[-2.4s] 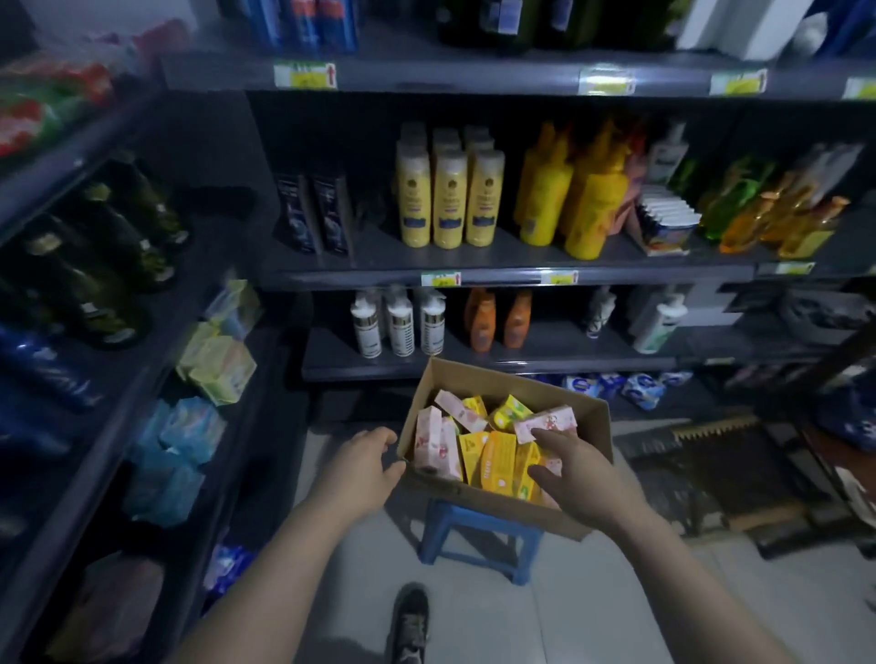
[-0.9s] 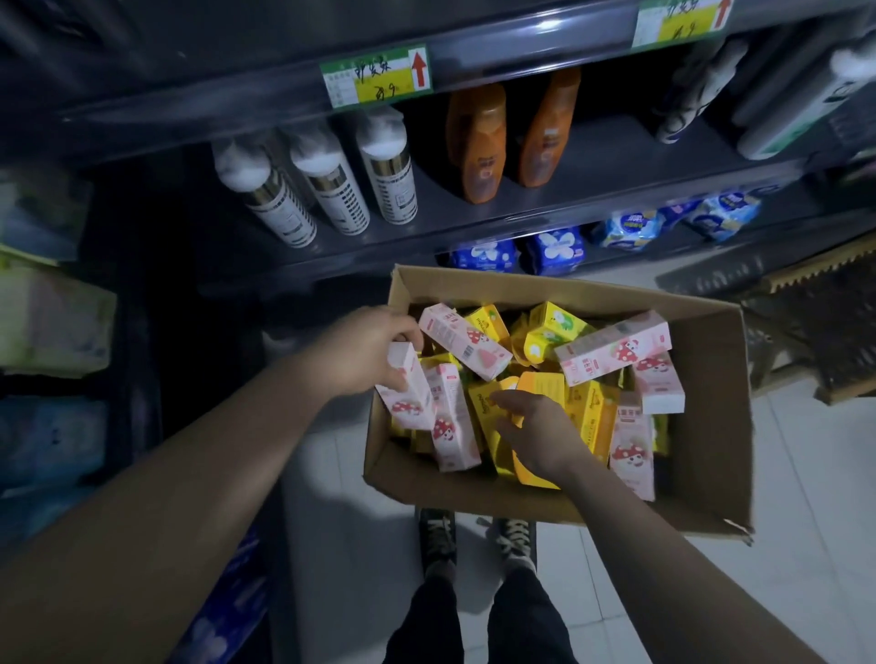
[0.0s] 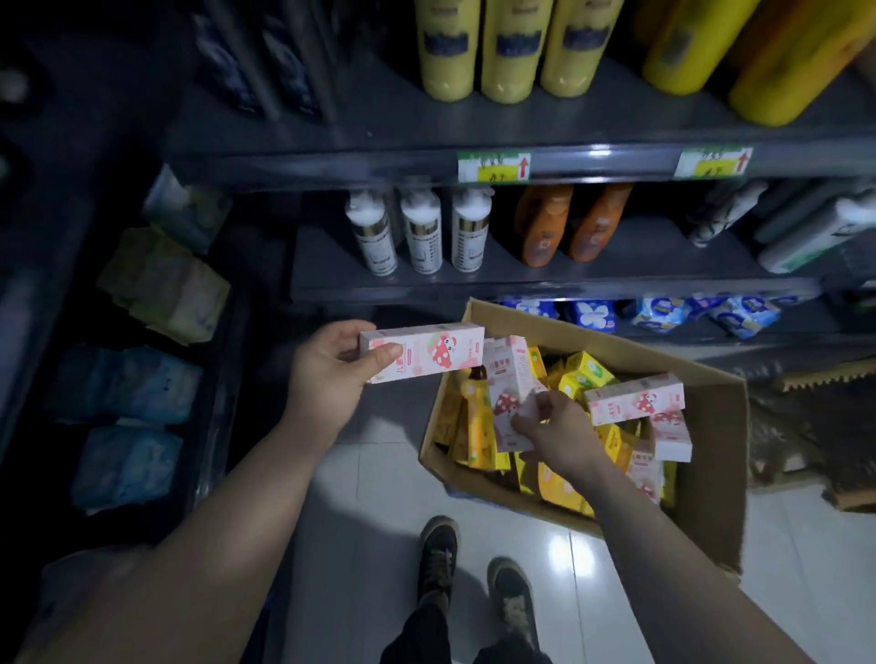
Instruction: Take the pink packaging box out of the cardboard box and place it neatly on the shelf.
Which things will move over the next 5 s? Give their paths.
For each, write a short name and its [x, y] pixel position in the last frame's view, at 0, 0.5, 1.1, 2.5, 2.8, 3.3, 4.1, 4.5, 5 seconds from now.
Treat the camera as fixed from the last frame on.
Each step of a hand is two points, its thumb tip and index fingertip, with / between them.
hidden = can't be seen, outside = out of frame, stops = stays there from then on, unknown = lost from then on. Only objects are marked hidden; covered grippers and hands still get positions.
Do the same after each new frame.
pink strawberry toothpaste box: [424, 350] [259, 467] hidden hidden hidden hidden hidden hidden hidden
pink strawberry toothpaste box: [511, 393] [463, 375] hidden hidden hidden hidden hidden hidden hidden
left hand: [395, 353]/[381, 334] [203, 494]/[149, 475] unknown
right hand: [515, 414]/[524, 406] [492, 413]/[493, 383] unknown

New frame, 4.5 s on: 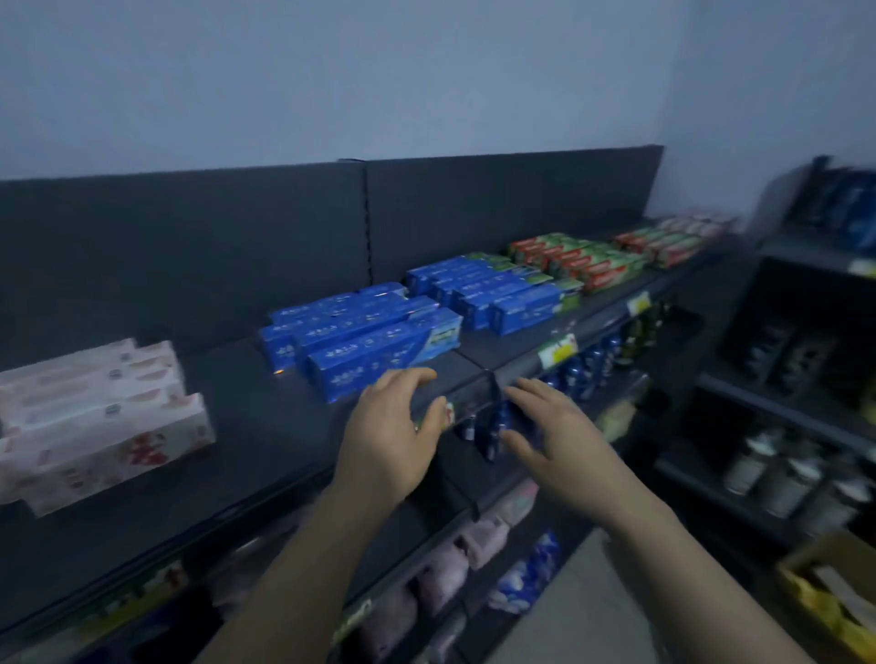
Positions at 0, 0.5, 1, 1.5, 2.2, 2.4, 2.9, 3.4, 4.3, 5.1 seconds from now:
pink strawberry toothpaste box: [872, 603] [872, 603] [872, 603] [872, 603] [859, 612] [854, 616] outside outside outside [821, 429]
left hand: [439, 396]/[433, 374] [831, 481]/[814, 459] outside outside [859, 584]/[837, 579] [854, 590]/[834, 585] outside/[872, 566] outside/[872, 563] outside/[874, 460] [774, 432]/[742, 413]
right hand: [497, 426]/[499, 376] outside outside outside outside outside outside outside outside outside

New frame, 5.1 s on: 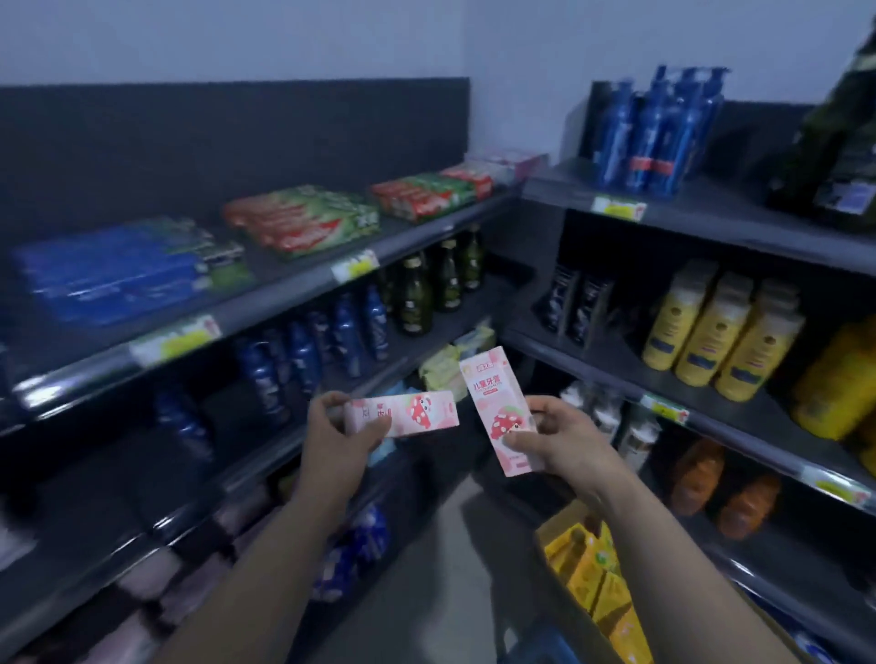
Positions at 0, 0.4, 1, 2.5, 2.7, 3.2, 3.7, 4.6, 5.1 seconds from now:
pink strawberry toothpaste box: [402, 413] outside hidden hidden hidden hidden hidden hidden hidden
pink strawberry toothpaste box: [501, 411] outside outside outside hidden hidden hidden hidden hidden
left hand: [387, 418]/[357, 398] outside unknown
right hand: [507, 445]/[510, 415] [102, 408]/[127, 373] outside outside outside outside outside outside outside

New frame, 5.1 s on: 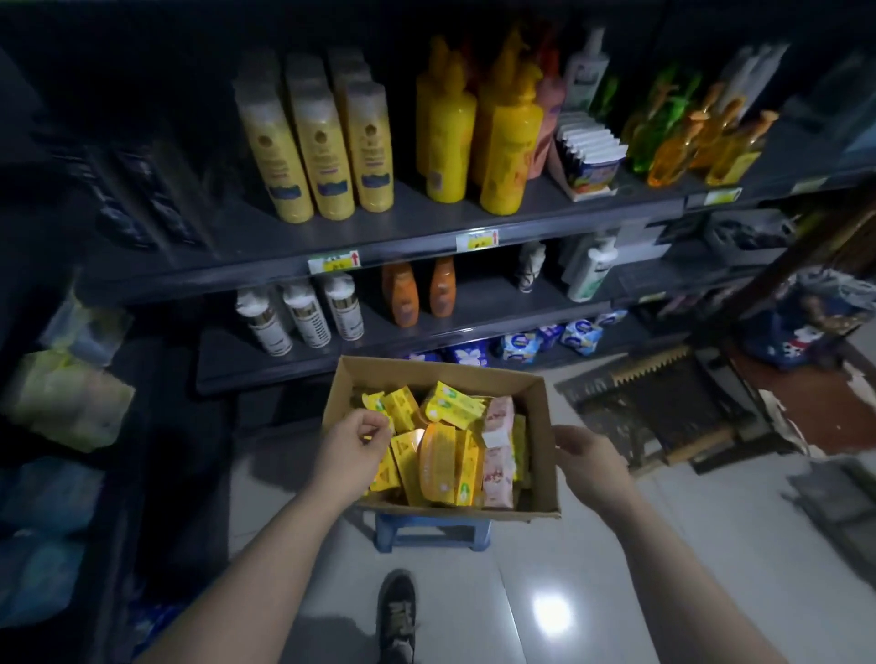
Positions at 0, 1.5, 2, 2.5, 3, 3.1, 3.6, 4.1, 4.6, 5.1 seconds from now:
pink strawberry toothpaste box: [498, 420] [542, 391] [556, 401] [546, 389] [482, 345] [456, 339] [182, 513] hidden hidden hidden
pink strawberry toothpaste box: [498, 476] [498, 476] [502, 472] [510, 427] [422, 395] [396, 401] outside hidden hidden hidden
left hand: [387, 427]/[391, 425] [486, 440]/[488, 413] [492, 467]/[509, 438] [492, 428]/[488, 410] [400, 394]/[387, 383] [377, 399]/[356, 389] outside unknown
right hand: [560, 459]/[552, 457] [555, 411]/[564, 398] [569, 424]/[574, 412] [561, 411]/[565, 399] [505, 373]/[509, 349] [482, 363]/[485, 338] [260, 487]/[245, 434] unknown

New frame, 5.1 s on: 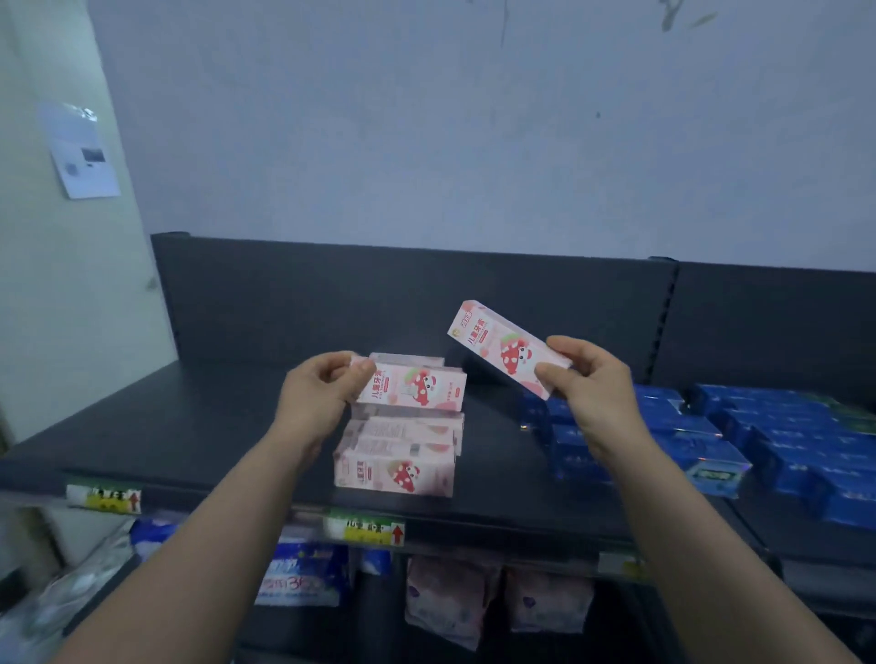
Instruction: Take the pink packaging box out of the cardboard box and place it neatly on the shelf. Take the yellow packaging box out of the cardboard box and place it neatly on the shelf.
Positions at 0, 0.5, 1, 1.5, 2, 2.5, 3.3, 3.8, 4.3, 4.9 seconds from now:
pink strawberry toothpaste box: [509, 349] [480, 327] [462, 322] [430, 347] [413, 372] [422, 377] stops
pink strawberry toothpaste box: [408, 386] [414, 341] [387, 329] [337, 315] stops
left hand: [371, 364]/[366, 363] [387, 348]/[384, 344] [386, 357]/[385, 347] [349, 340]/[357, 339] [345, 357]/[352, 351] [392, 342]/[402, 333] outside unknown
right hand: [539, 369]/[545, 341] [505, 342]/[510, 321] [488, 339]/[495, 317] [465, 360]/[461, 337] [447, 386]/[455, 359] [486, 403]/[503, 372] outside unknown

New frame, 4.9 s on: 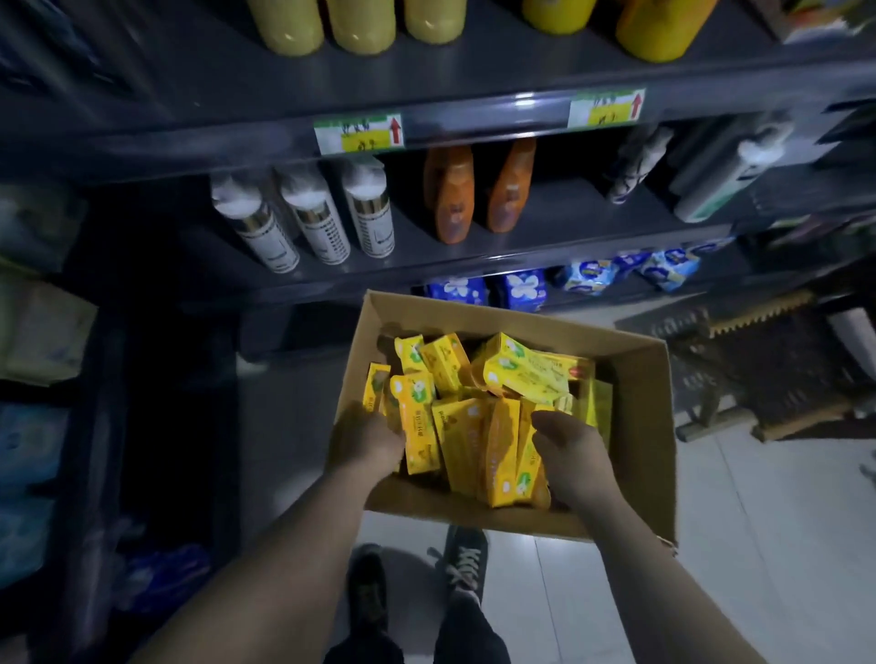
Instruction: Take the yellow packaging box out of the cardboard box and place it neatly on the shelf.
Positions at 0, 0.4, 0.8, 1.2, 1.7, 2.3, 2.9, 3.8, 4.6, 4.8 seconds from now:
yellow box with green apple picture: [416, 422] [417, 414] [405, 385] [401, 382] [346, 350] outside hidden hidden hidden hidden
yellow box with red fruit picture: [501, 450] [501, 450] [501, 445] [495, 446] [502, 393] [201, 278] hidden hidden hidden hidden
left hand: [401, 425]/[386, 428] [400, 423]/[402, 430] [381, 382]/[382, 395] [378, 386]/[381, 381] [292, 349]/[306, 350] outside unknown
right hand: [539, 429]/[533, 410] [527, 429]/[525, 416] [474, 457]/[505, 440] [511, 461]/[519, 459] [549, 394]/[538, 401] [298, 225]/[276, 234] unknown

